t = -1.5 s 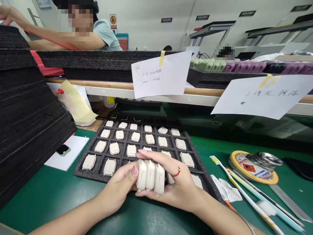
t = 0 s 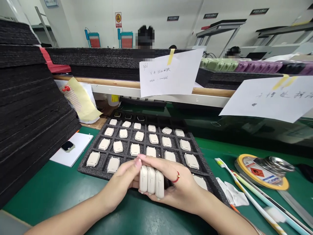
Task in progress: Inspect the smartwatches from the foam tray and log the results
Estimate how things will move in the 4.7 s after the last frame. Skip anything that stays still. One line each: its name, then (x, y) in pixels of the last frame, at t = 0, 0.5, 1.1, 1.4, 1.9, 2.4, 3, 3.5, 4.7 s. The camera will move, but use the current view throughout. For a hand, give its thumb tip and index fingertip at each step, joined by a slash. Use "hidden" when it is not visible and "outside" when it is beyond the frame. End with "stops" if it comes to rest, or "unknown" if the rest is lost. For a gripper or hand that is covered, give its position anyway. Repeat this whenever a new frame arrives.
beige smartwatch: (159, 183) (164, 186) (156, 183) (154, 178) (156, 183) (163, 180) (160, 180) (159, 180) (153, 184)
beige smartwatch: (151, 180) (155, 183) (148, 179) (146, 177) (148, 183) (154, 177) (152, 177) (151, 178) (145, 182)
beige smartwatch: (143, 179) (145, 181) (141, 178) (138, 176) (140, 184) (145, 176) (144, 176) (143, 173) (137, 181)
left hand: (146, 160)/(156, 172) (136, 155)/(150, 165) (159, 192)/(154, 168) (162, 194)/(154, 168) (160, 194)/(160, 171) (166, 218)/(142, 144) (163, 198)/(159, 176) (155, 182)/(157, 176) (163, 196)/(155, 182)
right hand: (145, 186)/(140, 156) (144, 197)/(148, 145) (140, 193)/(142, 151) (142, 215)/(141, 157) (154, 169)/(139, 147) (140, 193)/(154, 137) (140, 192)/(151, 140) (140, 190)/(150, 140) (140, 193)/(140, 156)

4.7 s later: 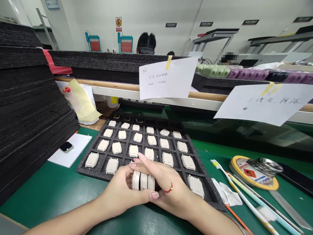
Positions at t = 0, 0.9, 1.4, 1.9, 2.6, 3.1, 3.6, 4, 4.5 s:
beige smartwatch: (151, 183) (156, 191) (151, 180) (148, 174) (140, 177) (138, 180) (138, 176) (139, 180) (140, 177)
beige smartwatch: (144, 181) (147, 189) (141, 177) (138, 175) (128, 179) (128, 181) (128, 180) (128, 178) (127, 180)
beige smartwatch: (136, 180) (138, 190) (136, 171) (135, 177) (124, 181) (124, 182) (124, 182) (124, 178) (123, 183)
left hand: (161, 195)/(154, 182) (154, 191)/(160, 175) unknown
right hand: (139, 192)/(139, 155) (150, 183)/(136, 150) (134, 189)/(135, 142) (144, 193)/(150, 182) (138, 196)/(141, 159) (147, 185)/(150, 151) (159, 201)/(137, 193) (135, 196)/(133, 165) (140, 188)/(138, 159)

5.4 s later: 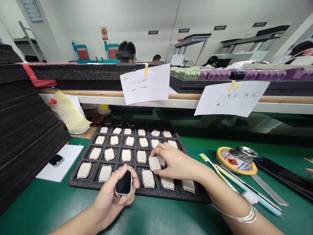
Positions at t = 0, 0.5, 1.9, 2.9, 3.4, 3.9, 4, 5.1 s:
beige smartwatch: (124, 183) (130, 182) (127, 182) (128, 189) (154, 154) (152, 161) stops
beige smartwatch: (118, 192) (120, 190) (118, 190) (116, 193) (133, 189) (135, 186) (133, 183) (130, 185)
left hand: (127, 163)/(135, 177) (126, 163)/(134, 182) (122, 164)/(139, 173) (121, 164)/(139, 183) (149, 187)/(150, 185) (133, 164)/(145, 181) (131, 163)/(142, 181) (124, 163)/(138, 176)
right hand: (156, 169)/(151, 156) (131, 195)/(134, 191) (146, 201)/(123, 199) (127, 203)/(124, 174) (154, 160)/(152, 150) (143, 179)/(141, 163) (137, 200)/(138, 181) (150, 177)/(143, 176)

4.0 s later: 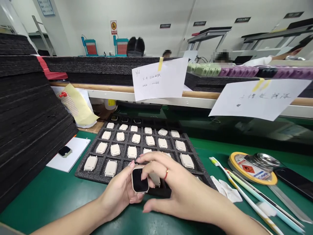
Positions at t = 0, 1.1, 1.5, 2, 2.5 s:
left hand: (139, 160)/(149, 179) (131, 159)/(146, 174) (129, 158)/(146, 172) (135, 162)/(143, 176) (132, 157)/(141, 171)
right hand: (144, 198)/(146, 179) (160, 176)/(153, 175) (147, 198)/(130, 196) (132, 196)/(130, 168) (139, 188)/(130, 164)

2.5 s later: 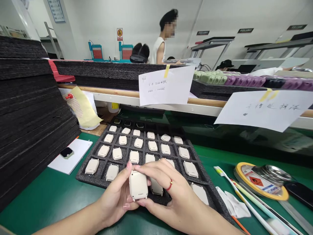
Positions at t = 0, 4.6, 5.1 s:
stack of three beige smartwatches: hidden (117, 118) (123, 154)
right hand: (143, 196)/(135, 170) (115, 119)/(116, 117) (118, 166)/(117, 147)

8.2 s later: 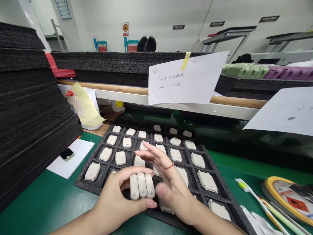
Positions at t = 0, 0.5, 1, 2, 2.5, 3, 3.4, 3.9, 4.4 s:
stack of three beige smartwatches: (142, 185) (144, 193) (144, 191) (146, 182) (146, 184) (140, 188) stops
left hand: (158, 202)/(151, 174) (155, 201)/(157, 180) (153, 201)/(156, 181) (158, 205)/(153, 183) (160, 208)/(153, 182) (158, 203)/(150, 177) (152, 188)/(149, 177) (149, 189)/(147, 178) (149, 189)/(147, 179)
right hand: (155, 188)/(144, 144) (153, 156)/(133, 155) (150, 163)/(132, 158) (135, 196)/(146, 142) (137, 201)/(146, 142) (135, 198)/(139, 151) (134, 199)/(138, 152) stops

